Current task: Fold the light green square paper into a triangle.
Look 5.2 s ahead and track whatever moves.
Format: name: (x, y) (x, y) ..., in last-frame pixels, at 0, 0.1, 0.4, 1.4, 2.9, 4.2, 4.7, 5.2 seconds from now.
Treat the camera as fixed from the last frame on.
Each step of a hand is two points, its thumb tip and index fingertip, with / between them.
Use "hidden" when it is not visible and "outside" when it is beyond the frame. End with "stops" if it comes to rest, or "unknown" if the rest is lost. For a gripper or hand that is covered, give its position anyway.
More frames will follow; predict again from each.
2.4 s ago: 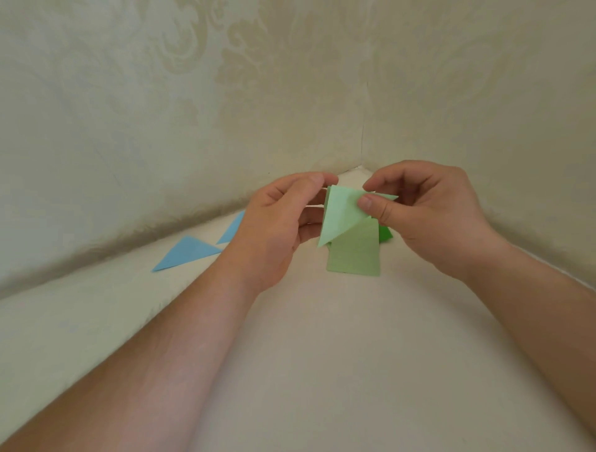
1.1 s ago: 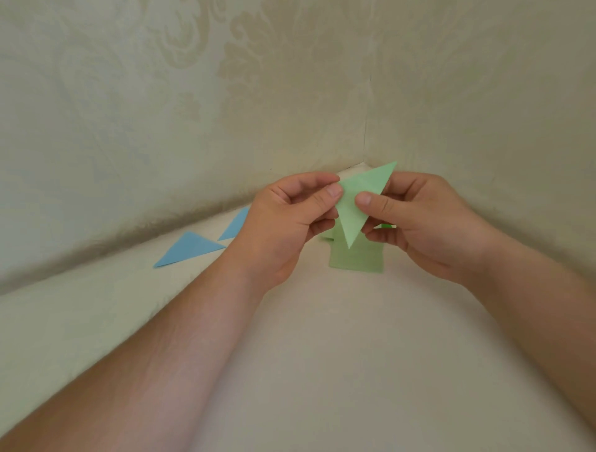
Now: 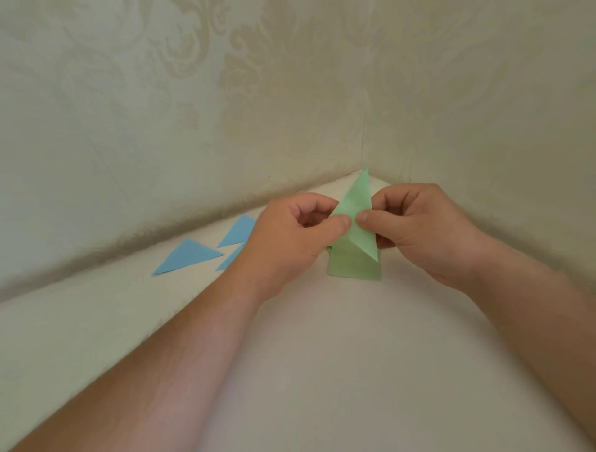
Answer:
light green folded paper triangle: (357, 220) (356, 221) (352, 218) (347, 212) (345, 247) (339, 241) (343, 240) (370, 194)
left hand: (341, 223)/(348, 220) (341, 221)/(348, 221) (336, 220)/(338, 223) (335, 217)/(338, 221) (343, 212)/(349, 218) (345, 206)/(347, 207) (337, 208)/(341, 210) (322, 207)/(329, 212)
right hand: (357, 217)/(372, 231) (354, 220)/(362, 233) (354, 219)/(364, 227) (360, 200)/(371, 239) (356, 211)/(368, 220) (356, 201)/(362, 210) (356, 201)/(357, 205) (401, 159)/(407, 168)

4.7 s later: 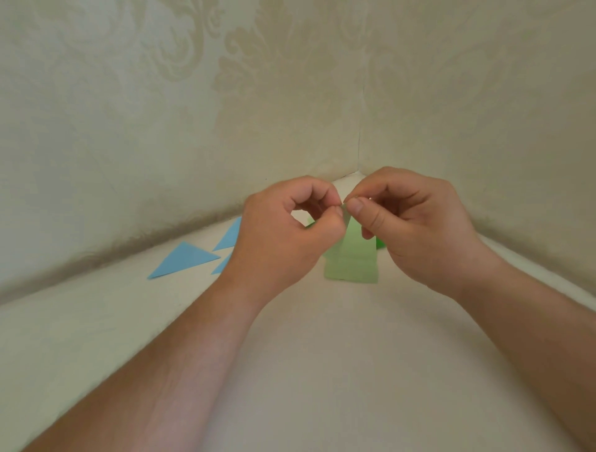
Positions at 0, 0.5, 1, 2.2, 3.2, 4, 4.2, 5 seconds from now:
light green folded paper triangle: (339, 242) (366, 197) (352, 235) (344, 231) (346, 221) (340, 232) (346, 221) (344, 223)
left hand: (333, 211)/(337, 213) (318, 209)/(325, 215) (337, 212)/(340, 203) (328, 224)/(328, 225) (310, 216)/(311, 220) (324, 229)/(325, 228) (306, 218)/(307, 220) (312, 217)/(318, 217)
right hand: (351, 203)/(352, 208) (397, 161)/(402, 170) (357, 200)/(360, 203) (356, 221)/(350, 225) (377, 199)/(371, 186) (352, 225)/(352, 231) (372, 214)/(372, 222) (362, 214)/(360, 221)

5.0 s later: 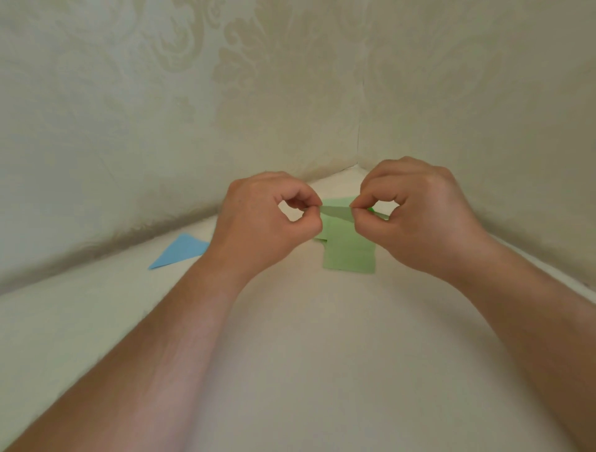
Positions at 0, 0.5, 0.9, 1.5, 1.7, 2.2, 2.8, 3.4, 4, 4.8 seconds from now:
light green folded paper triangle: (342, 213) (349, 197) (329, 209) (337, 250) (334, 255) (335, 254) (348, 237) (382, 189) (338, 199) (199, 263)
left hand: (311, 208)/(317, 207) (276, 180)/(283, 178) (312, 186)/(316, 187) (333, 209)/(343, 213) (341, 211)/(343, 219) (338, 215)/(343, 221) (333, 214)/(339, 224) (303, 201)/(306, 212) (331, 211)/(336, 203) (160, 290)/(142, 278)
right hand: (360, 205)/(358, 212) (368, 195)/(370, 205) (340, 206)/(340, 210) (351, 201)/(347, 206) (348, 207)/(348, 212) (351, 206)/(351, 214) (368, 196)/(364, 201) (415, 154)/(422, 159) (362, 198)/(359, 192) (222, 271)/(218, 262)

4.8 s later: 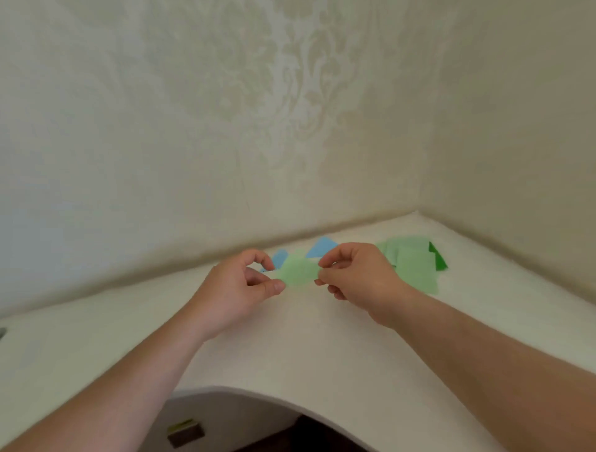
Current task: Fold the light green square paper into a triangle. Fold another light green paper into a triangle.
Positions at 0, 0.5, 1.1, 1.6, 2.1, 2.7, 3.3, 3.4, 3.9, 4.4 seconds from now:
light green folded paper triangle: (298, 271) (280, 288) (280, 281) (270, 284) stops
light green paper sheet: (416, 269) (416, 269) (416, 269) (416, 269) (417, 258) (420, 246) (406, 237) (408, 236) (414, 230) (407, 235)
left hand: (283, 282)/(271, 272) (256, 297)/(254, 298) (267, 305)/(267, 287) (335, 286)/(345, 273) (432, 286)/(409, 237) (410, 249)/(400, 217) (390, 219)/(405, 227) (390, 226)/(404, 228) (389, 232)/(403, 225) (367, 224)/(393, 221)
right hand: (323, 275)/(322, 269) (308, 283)/(304, 277) (297, 291)/(293, 285) (444, 251)/(419, 247) (413, 263)/(419, 249) (435, 234)/(443, 235) (428, 245)/(401, 229) (430, 241)/(404, 228) (428, 237)/(407, 228) (418, 247)/(425, 238)

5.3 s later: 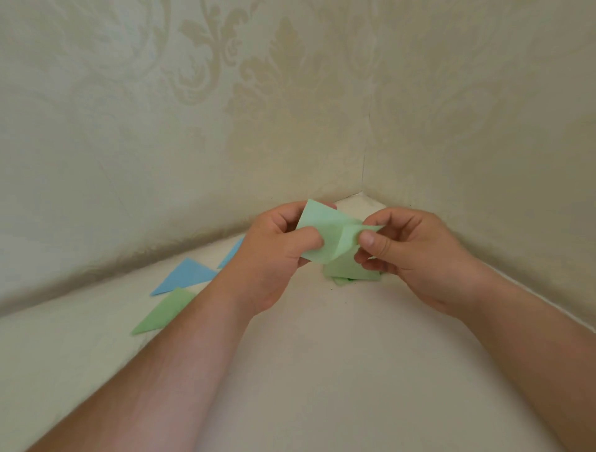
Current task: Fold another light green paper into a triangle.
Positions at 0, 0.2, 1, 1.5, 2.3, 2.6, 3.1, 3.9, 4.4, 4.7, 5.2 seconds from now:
light green paper sheet: (335, 233) (340, 239) (345, 253) (345, 253) (343, 247) (342, 245) (347, 250) (350, 250) (344, 246) (343, 246) (345, 251)
left hand: (319, 244)/(337, 219) (324, 250)/(342, 220) (339, 232)/(343, 224) (338, 238)/(349, 223) (337, 230)/(335, 228) (334, 227)/(331, 224) (342, 232)/(340, 229) (345, 236)/(347, 230) (336, 232)/(336, 219) (334, 231)/(332, 218) (338, 236)/(339, 227)
right hand: (362, 239)/(361, 236) (363, 235)/(364, 238) (361, 235)/(370, 232) (362, 235)/(369, 231) (351, 246)/(349, 220) (351, 254)/(349, 227) (356, 242)/(344, 241) (357, 238)/(347, 235) (355, 238)/(359, 245) (357, 239)/(362, 245) (355, 236)/(364, 243)

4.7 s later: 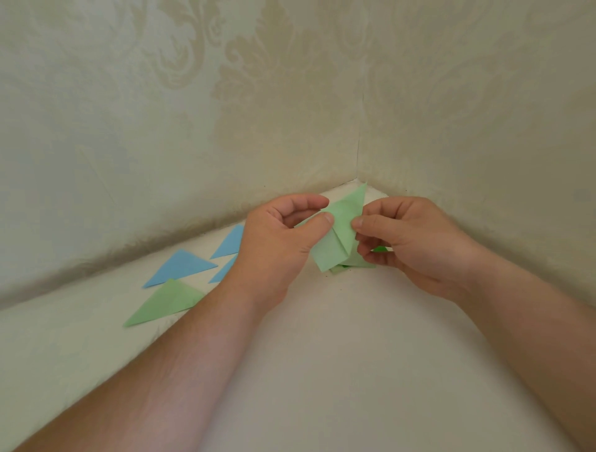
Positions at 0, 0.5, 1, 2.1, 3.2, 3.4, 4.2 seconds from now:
light green paper sheet: (337, 232) (339, 237) (338, 236) (337, 243) (345, 252) (339, 249) (335, 247)
left hand: (327, 217)/(325, 204) (331, 222)/(332, 212) (329, 224)/(331, 213) (336, 228)/(338, 218) (343, 225)/(348, 232) (337, 221)/(345, 226) (333, 221)/(339, 227)
right hand: (350, 224)/(356, 230) (349, 222)/(358, 228) (357, 216)/(372, 222) (363, 197)/(369, 210) (347, 236)/(354, 246) (350, 236)/(356, 246) (347, 234)/(344, 244)

